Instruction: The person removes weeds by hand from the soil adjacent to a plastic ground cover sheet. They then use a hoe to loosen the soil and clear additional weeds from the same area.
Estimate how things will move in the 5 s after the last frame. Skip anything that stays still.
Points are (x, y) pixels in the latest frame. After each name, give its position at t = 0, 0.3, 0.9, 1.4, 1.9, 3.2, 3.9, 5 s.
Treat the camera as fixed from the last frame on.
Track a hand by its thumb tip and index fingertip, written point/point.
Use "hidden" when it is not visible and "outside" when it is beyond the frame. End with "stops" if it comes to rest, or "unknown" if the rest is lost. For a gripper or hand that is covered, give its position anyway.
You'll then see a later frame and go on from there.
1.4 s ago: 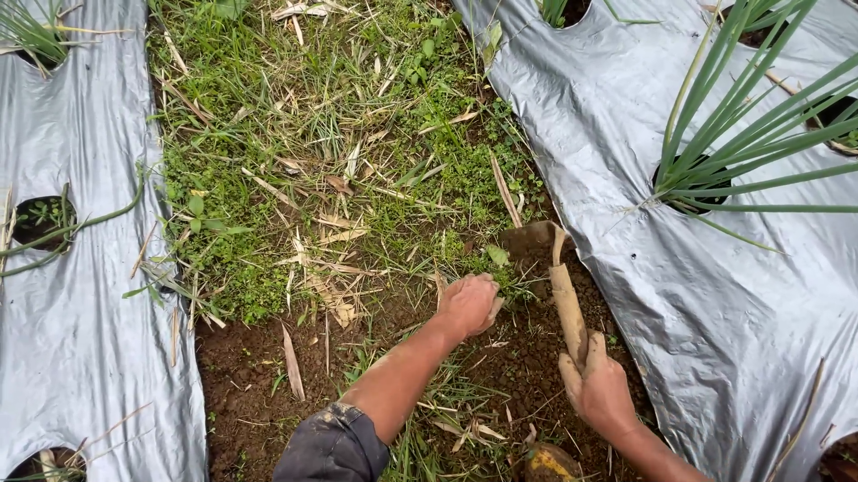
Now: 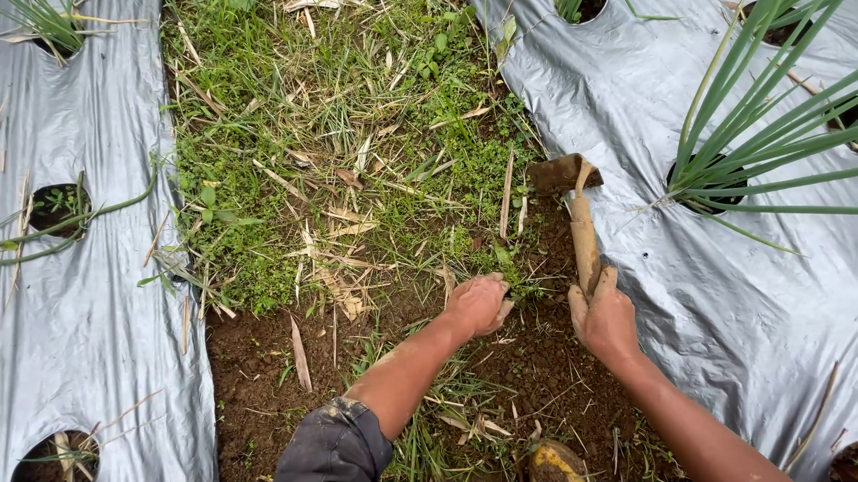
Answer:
small hoe with wooden handle: (582, 225) (570, 241) (575, 237) (555, 303) (568, 273) (556, 331) (568, 296) (573, 296)
small clump of green weeds: (516, 281) (516, 281) (516, 281) (516, 281) (509, 286) (492, 283) stops
left hand: (500, 304)/(497, 295) (501, 305)/(498, 293) (510, 297)/(503, 283) (514, 316)/(513, 289) (503, 307)/(497, 303) (470, 286)/(475, 298) stops
right hand: (569, 290)/(591, 283) (560, 306)/(590, 289) (564, 305)/(582, 300) (557, 371)/(566, 364) (569, 339)/(586, 331) (556, 399)/(567, 391) (558, 368)/(571, 366) (560, 369)/(573, 366)

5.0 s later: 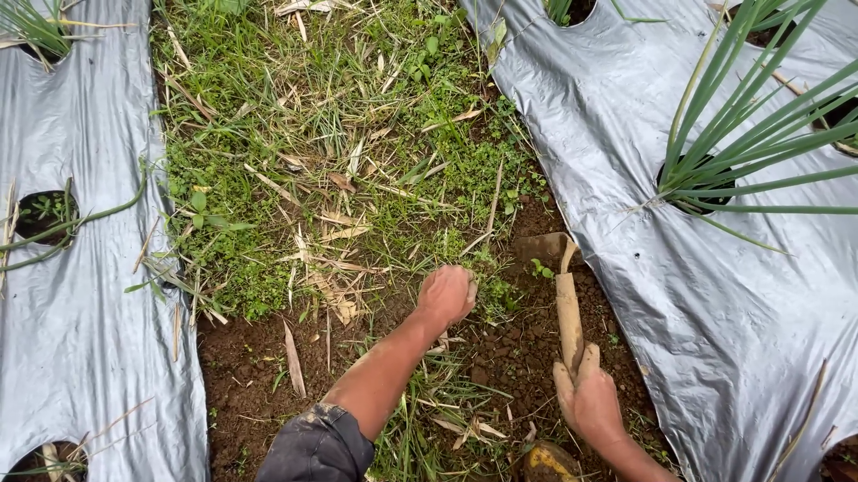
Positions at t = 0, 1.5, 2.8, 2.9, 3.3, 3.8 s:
small hoe with wooden handle: (567, 299) (570, 331) (542, 327) (547, 320) (543, 317) (547, 305)
small clump of green weeds: (489, 291) (490, 298) (483, 306) (481, 307) (478, 314) (472, 323)
left hand: (460, 289)/(469, 302) (474, 288)/(474, 298) (455, 307)/(466, 309) (453, 307)/(466, 307) (447, 311)/(459, 315) (437, 328)/(452, 325)
right hand: (555, 372)/(567, 369) (561, 401)/(578, 393) (537, 390)/(552, 378) (541, 385)/(554, 376) (542, 381)/(553, 376) (540, 372)/(550, 371)

